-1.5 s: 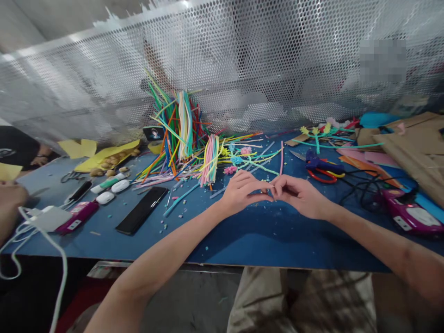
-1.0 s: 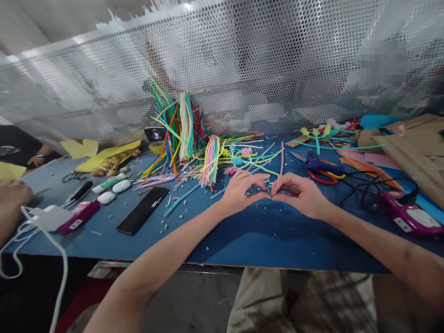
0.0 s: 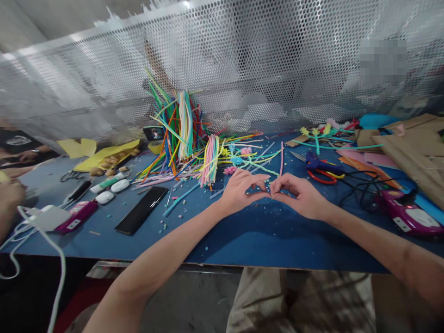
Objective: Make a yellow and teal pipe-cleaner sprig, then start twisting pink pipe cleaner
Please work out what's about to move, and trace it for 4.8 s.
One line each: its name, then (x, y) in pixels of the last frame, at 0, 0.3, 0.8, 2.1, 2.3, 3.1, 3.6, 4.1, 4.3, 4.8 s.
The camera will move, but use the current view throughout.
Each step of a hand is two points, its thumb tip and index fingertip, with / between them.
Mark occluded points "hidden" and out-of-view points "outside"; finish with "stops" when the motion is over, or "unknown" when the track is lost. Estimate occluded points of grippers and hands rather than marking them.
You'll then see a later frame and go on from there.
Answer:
right hand: (276, 197)/(277, 193) (278, 193)/(281, 190) (277, 198)/(284, 191) (279, 198)/(288, 192) (278, 197)/(285, 191) (279, 199)/(285, 192) (277, 199)/(283, 193) (279, 198)/(295, 194) (280, 197)/(296, 193) (278, 198)/(290, 194)

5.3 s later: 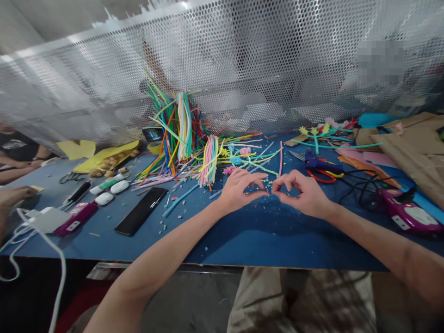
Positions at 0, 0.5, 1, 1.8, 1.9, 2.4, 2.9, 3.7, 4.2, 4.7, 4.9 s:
pink pipe cleaner: (281, 162) (281, 162) (281, 162) (281, 162) (281, 162) (281, 162) (281, 162) (281, 162) (281, 162) (273, 165) (272, 165)
left hand: (268, 196)/(266, 177) (269, 196)/(267, 178) (264, 186)/(263, 177) (253, 177)/(256, 176) (254, 176)/(255, 177) (266, 186)/(268, 185) (270, 189)/(273, 186) (266, 186)/(265, 185) stops
right hand: (278, 196)/(291, 192) (277, 198)/(290, 193) (284, 182)/(281, 171) (278, 201)/(270, 165) (277, 197)/(270, 166) (276, 188)/(273, 173) (280, 182)/(281, 183) (288, 181)/(281, 180) (282, 188)/(286, 190) (276, 182)/(278, 184) (275, 182)/(275, 184)

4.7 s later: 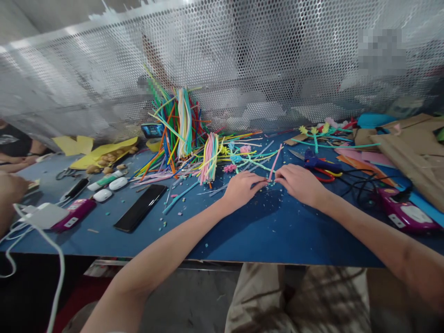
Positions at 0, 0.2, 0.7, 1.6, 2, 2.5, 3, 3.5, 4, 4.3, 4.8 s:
pink pipe cleaner: (275, 163) (274, 162) (277, 146) (358, 189) (353, 199) (320, 145) (326, 249) (304, 154) (296, 249) (289, 156) (339, 241)
right hand: (276, 181)/(278, 182) (275, 180)/(276, 182) (272, 184)/(269, 184) (275, 188)/(269, 188) (274, 185)/(269, 184) stops

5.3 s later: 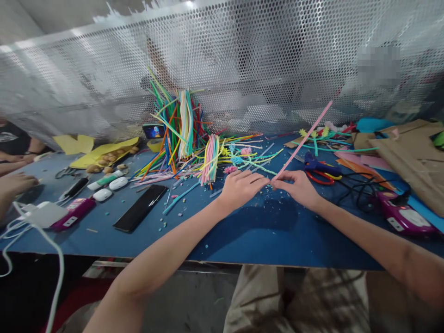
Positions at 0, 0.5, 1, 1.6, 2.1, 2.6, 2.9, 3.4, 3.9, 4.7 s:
pink pipe cleaner: (303, 142) (338, 207) (355, 135) (331, 129) (347, 115) (327, 124) (294, 141) (332, 246) (328, 133) (356, 147)

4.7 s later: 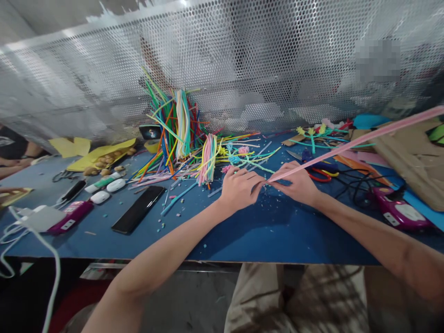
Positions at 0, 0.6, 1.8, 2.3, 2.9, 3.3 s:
pink pipe cleaner: (350, 144) (300, 120) (313, 248) (294, 145) (307, 250) (304, 232)

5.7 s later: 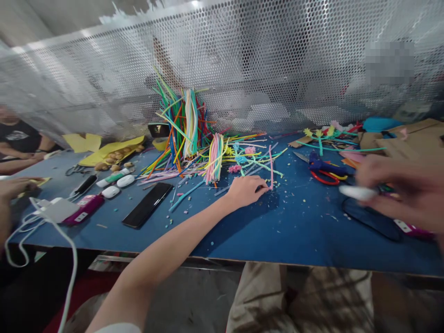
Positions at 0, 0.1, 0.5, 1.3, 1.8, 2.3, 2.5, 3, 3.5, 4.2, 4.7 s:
pink pipe cleaner: (271, 167) (271, 167) (271, 167) (270, 161) (281, 151) (325, 138) (299, 196) (294, 246) (300, 158) (319, 206) (289, 152)
small white earbud-like object: hidden (312, 173) (304, 167) hidden hidden hidden hidden hidden hidden hidden hidden

